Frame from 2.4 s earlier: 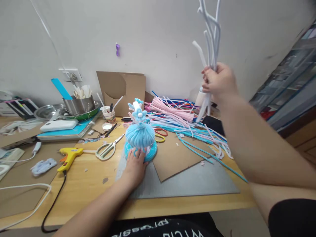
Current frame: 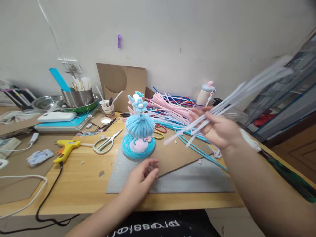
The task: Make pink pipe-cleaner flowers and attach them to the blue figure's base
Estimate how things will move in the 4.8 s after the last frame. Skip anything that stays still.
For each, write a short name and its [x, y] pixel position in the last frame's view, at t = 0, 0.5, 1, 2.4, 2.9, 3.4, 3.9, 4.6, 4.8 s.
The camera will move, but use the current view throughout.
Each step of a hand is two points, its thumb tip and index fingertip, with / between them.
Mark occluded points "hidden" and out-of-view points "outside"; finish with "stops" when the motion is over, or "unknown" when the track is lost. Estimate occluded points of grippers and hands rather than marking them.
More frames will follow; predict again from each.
bunch of white pipe cleaners: [227, 104] [197, 133] [189, 132] stops
single white pipe cleaner: hidden [168, 155] [152, 184] [147, 189] [146, 191] [147, 191] [146, 167] [191, 178] [195, 177]
left hand: [156, 168]/[158, 162] [145, 177]/[147, 185] [117, 201]/[123, 205] [102, 203]/[108, 192] [105, 203]/[111, 190] [106, 203]/[111, 190] [105, 204]/[109, 193] [164, 155]/[161, 153] [170, 149]/[167, 148]
right hand: [206, 113]/[207, 109] [186, 138]/[186, 135] unknown

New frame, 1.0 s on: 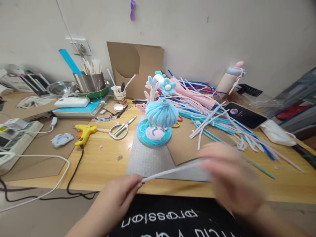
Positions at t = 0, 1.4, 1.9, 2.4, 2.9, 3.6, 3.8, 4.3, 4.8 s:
single white pipe cleaner: [173, 170] [168, 175] [167, 176] [168, 176] [165, 154] [225, 168] [226, 167] [218, 169] [217, 171]
left hand: [140, 184]/[144, 187] [123, 184]/[127, 174] [125, 184]/[130, 173] [126, 184]/[130, 173] [125, 185]/[128, 176] [191, 142]/[184, 140] [195, 136]/[189, 135] [189, 143]/[186, 143] [188, 139]/[185, 140]

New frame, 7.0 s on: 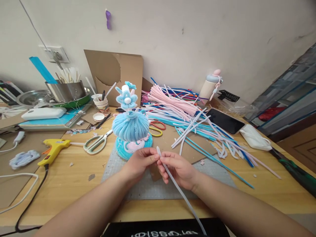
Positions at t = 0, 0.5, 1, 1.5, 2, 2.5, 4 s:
single white pipe cleaner: [180, 190] [181, 191] [178, 195] [160, 199] [160, 199] [162, 197] [163, 201]
left hand: [160, 154]/[159, 159] [161, 154]/[160, 163] [165, 159]/[166, 166] [165, 163]/[161, 169] [164, 162]/[160, 166] [164, 160]/[160, 167] [165, 164]/[163, 168]
right hand: [159, 158]/[159, 164] [160, 158]/[159, 167] [162, 154]/[165, 156] [164, 160]/[165, 161] [164, 162]/[164, 165] [165, 159]/[163, 162] [166, 159]/[165, 163]

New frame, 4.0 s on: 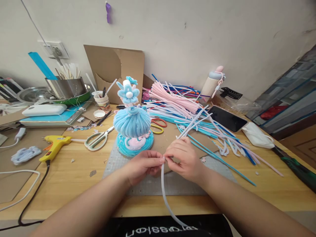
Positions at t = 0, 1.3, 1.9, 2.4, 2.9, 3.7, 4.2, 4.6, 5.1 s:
single white pipe cleaner: [164, 196] [173, 194] [181, 189] [193, 186] stops
left hand: [167, 160]/[164, 164] [168, 161]/[163, 158] [165, 158]/[162, 160] [165, 157]/[164, 155] [161, 154]/[161, 158] [163, 157]/[162, 159] [163, 154]/[162, 158] [163, 157]/[162, 159] [164, 152]/[159, 154]

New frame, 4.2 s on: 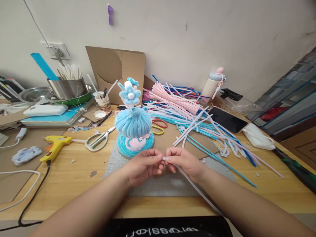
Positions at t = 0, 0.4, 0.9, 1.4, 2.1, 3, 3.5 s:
single white pipe cleaner: [193, 184] [193, 183] [194, 184] [198, 184] [160, 162] [207, 158] [183, 149]
left hand: [163, 155]/[162, 159] [163, 158]/[162, 160] [164, 153]/[159, 155] [164, 153]/[158, 154] [165, 157]/[163, 160] [167, 158]/[162, 163] [160, 154]/[158, 158]
right hand: [165, 158]/[169, 164] [165, 160]/[169, 164] [163, 154]/[166, 160] [163, 155]/[163, 158] [167, 154]/[164, 158] [168, 157]/[165, 161] [168, 152]/[169, 156]

